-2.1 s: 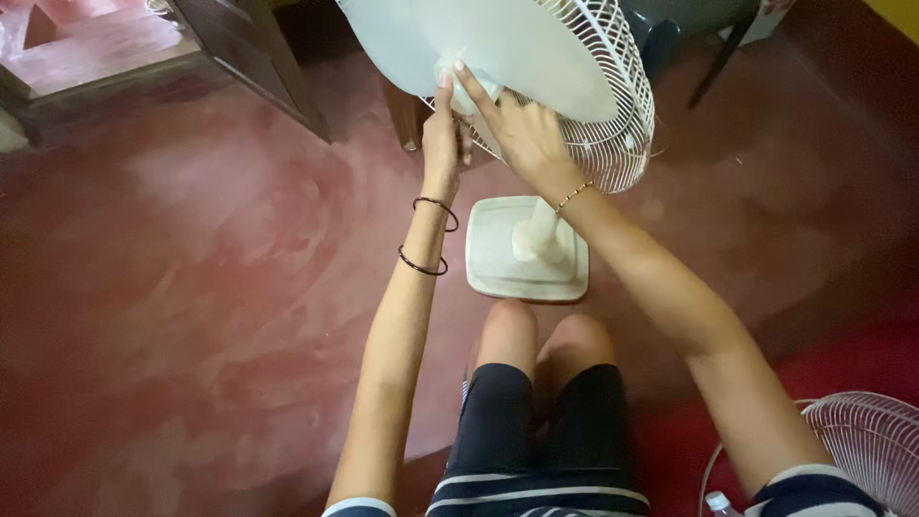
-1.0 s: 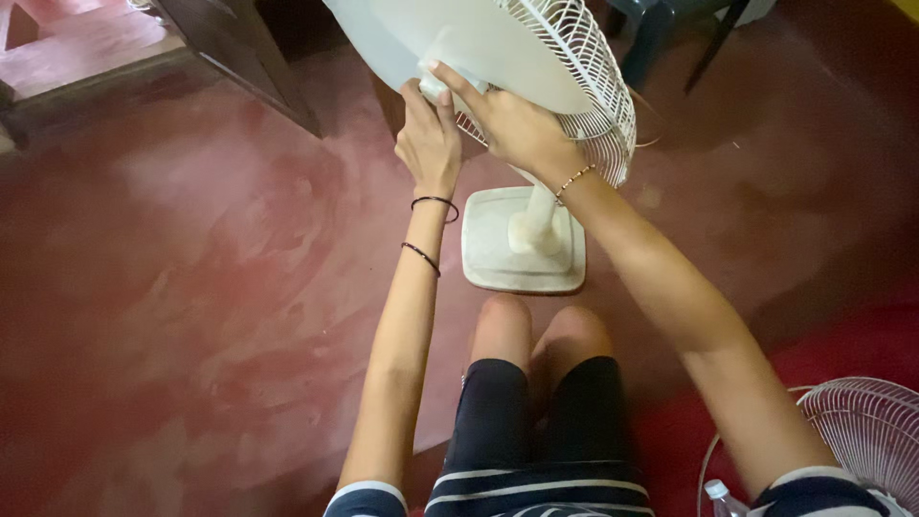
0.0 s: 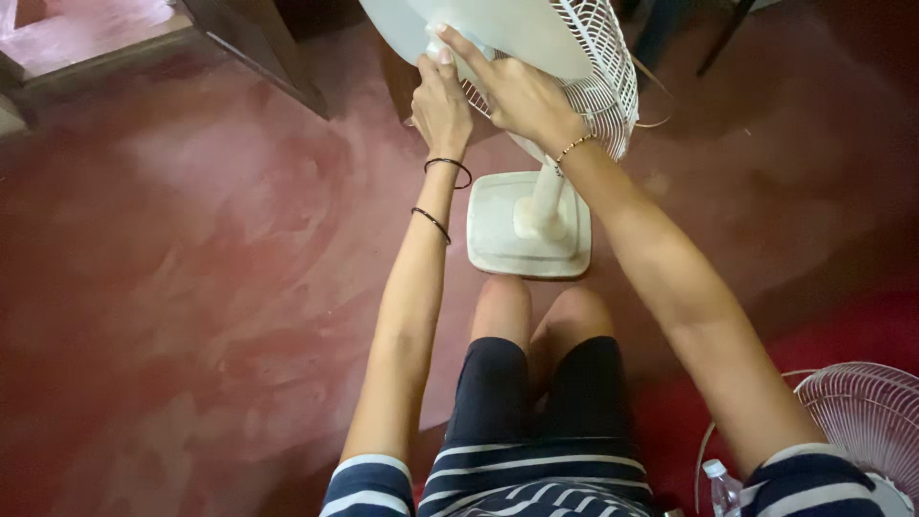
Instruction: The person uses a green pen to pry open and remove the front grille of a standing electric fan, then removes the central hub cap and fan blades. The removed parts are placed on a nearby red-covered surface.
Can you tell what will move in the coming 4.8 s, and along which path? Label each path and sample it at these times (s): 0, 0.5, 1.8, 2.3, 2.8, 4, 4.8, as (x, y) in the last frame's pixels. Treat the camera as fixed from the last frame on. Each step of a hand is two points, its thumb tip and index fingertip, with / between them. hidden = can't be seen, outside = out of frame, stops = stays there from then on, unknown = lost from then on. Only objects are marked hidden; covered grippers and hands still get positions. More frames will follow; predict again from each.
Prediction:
translucent white fan blades: (467, 29) (470, 13) (465, 14) (459, 11) (451, 8) (460, 17) (467, 33)
white standing fan with rear grille: (560, 98) (560, 98) (560, 98) (560, 98) (543, 76) (527, 82) (534, 111)
left hand: (442, 53)/(443, 73) (455, 64)/(440, 70) (429, 49)/(466, 76) (437, 43)/(436, 65) (450, 60)/(403, 47) (430, 73)/(376, 20) (463, 53)/(452, 11)
right hand: (486, 88)/(448, 21) (489, 83)/(454, 18) (479, 83)/(451, 28) (484, 82)/(448, 22) (463, 80)/(436, 16) (482, 84)/(458, 32) (467, 79)/(445, 72)

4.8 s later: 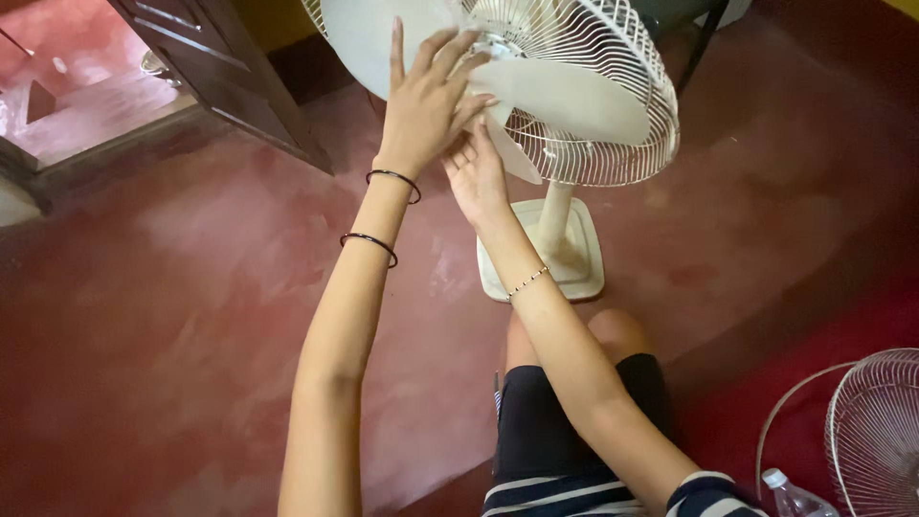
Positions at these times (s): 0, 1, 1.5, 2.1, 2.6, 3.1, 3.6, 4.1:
translucent white fan blades: (485, 79) (501, 74) (505, 78) (507, 86) (500, 75) (498, 80) (496, 78) (492, 74)
white standing fan with rear grille: (560, 144) (549, 118) (555, 127) (555, 127) (551, 116) stops
left hand: (489, 99)/(475, 60) (473, 103)/(464, 104) (479, 107)/(471, 108) (482, 106)/(473, 104) (471, 97)/(463, 110) (465, 114)/(466, 128) (461, 109)/(466, 131) (457, 111)/(459, 144)
right hand: (486, 121)/(460, 117) (481, 109)/(526, 119) (489, 105)/(489, 129) (524, 103)/(506, 119) (521, 104)/(502, 131) (472, 114)/(521, 107) (506, 108)/(506, 119) (466, 104)/(519, 102)

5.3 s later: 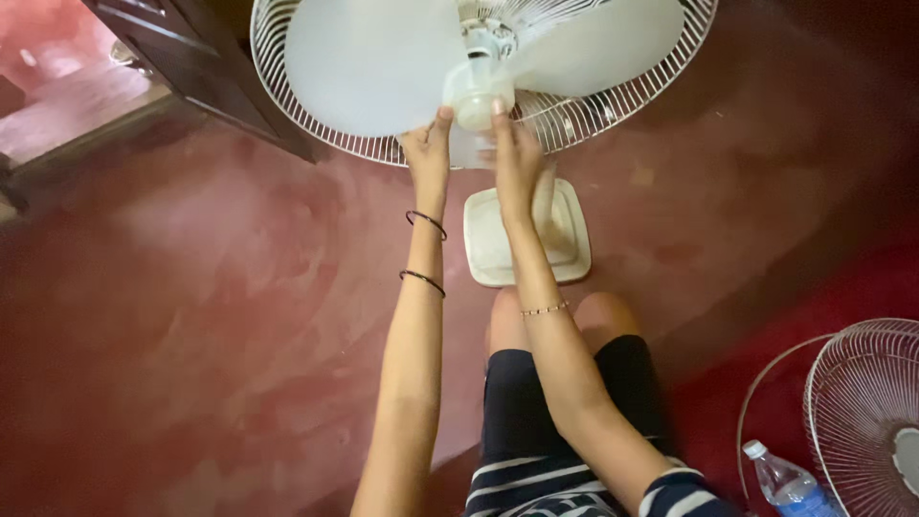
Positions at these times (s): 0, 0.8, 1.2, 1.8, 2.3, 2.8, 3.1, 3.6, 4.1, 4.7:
left hand: (445, 104)/(430, 147) (444, 113)/(460, 131) (438, 115)/(447, 152) (439, 113)/(457, 132) (442, 112)/(446, 149) (443, 110)/(462, 134) (436, 109)/(443, 146) (439, 109)/(453, 141) (443, 108)/(458, 134) (439, 111)/(438, 117)
right hand: (500, 105)/(489, 127) (506, 105)/(460, 130) (462, 110)/(489, 122) (502, 103)/(452, 131) (465, 108)/(501, 126) (506, 103)/(460, 129) (496, 109)/(482, 118) (464, 124)/(478, 90) (458, 111)/(504, 106) (487, 101)/(500, 109)

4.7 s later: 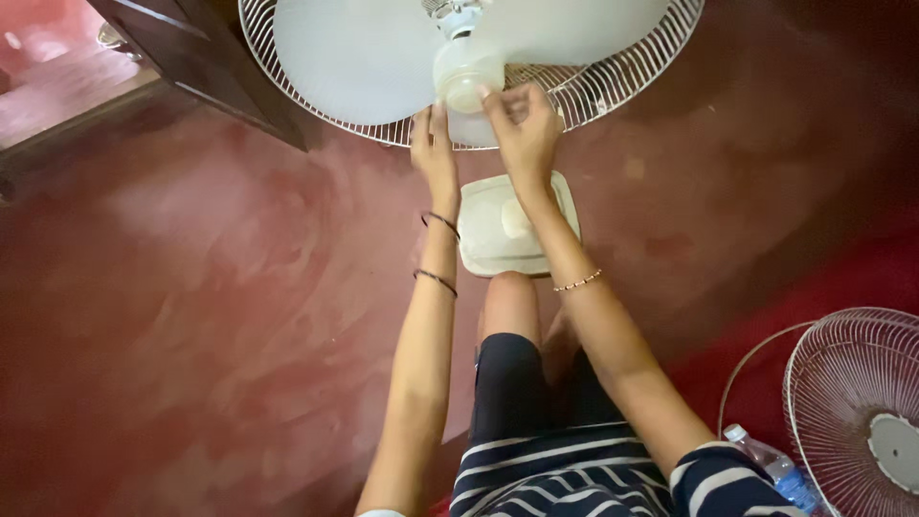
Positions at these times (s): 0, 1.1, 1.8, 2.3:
translucent white fan blades: (470, 57) (460, 41) (460, 59) (461, 66)
white standing fan with rear grille: (534, 106) (551, 87) (562, 108) (562, 108)
left hand: (436, 104)/(435, 110) (468, 115)/(429, 93) (474, 113)/(433, 86) (477, 117)/(440, 93)
right hand: (484, 93)/(498, 102) (450, 90)/(453, 69) (501, 108)/(482, 75) (500, 100)/(495, 86)

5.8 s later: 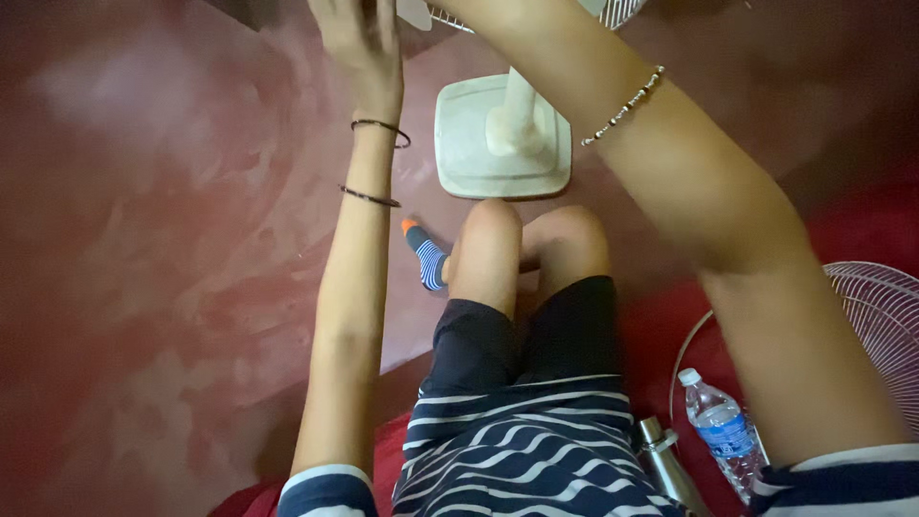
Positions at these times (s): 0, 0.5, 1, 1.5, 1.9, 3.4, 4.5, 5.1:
left hand: outside outside (406, 5)/outside outside outside outside outside outside

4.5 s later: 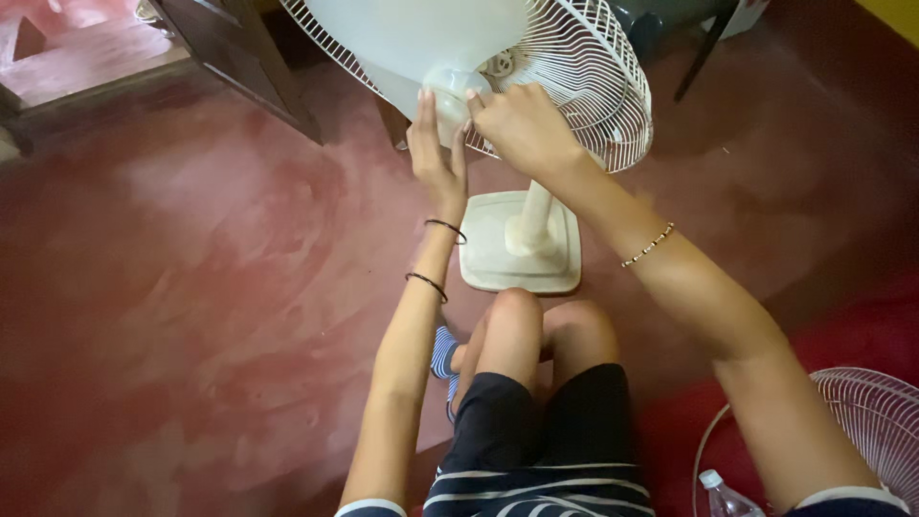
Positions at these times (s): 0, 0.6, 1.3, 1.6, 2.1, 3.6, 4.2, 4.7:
left hand: (459, 126)/(426, 95) (456, 123)/(421, 102) (464, 137)/(444, 103) (453, 116)/(427, 97) (458, 135)/(449, 101) (455, 128)/(418, 98) (459, 123)/(422, 101) (464, 135)/(442, 101)
right hand: (486, 114)/(476, 85) (484, 119)/(478, 89) (487, 122)/(485, 96) (489, 124)/(485, 98) (489, 125)/(486, 107) (488, 119)/(476, 86) stops

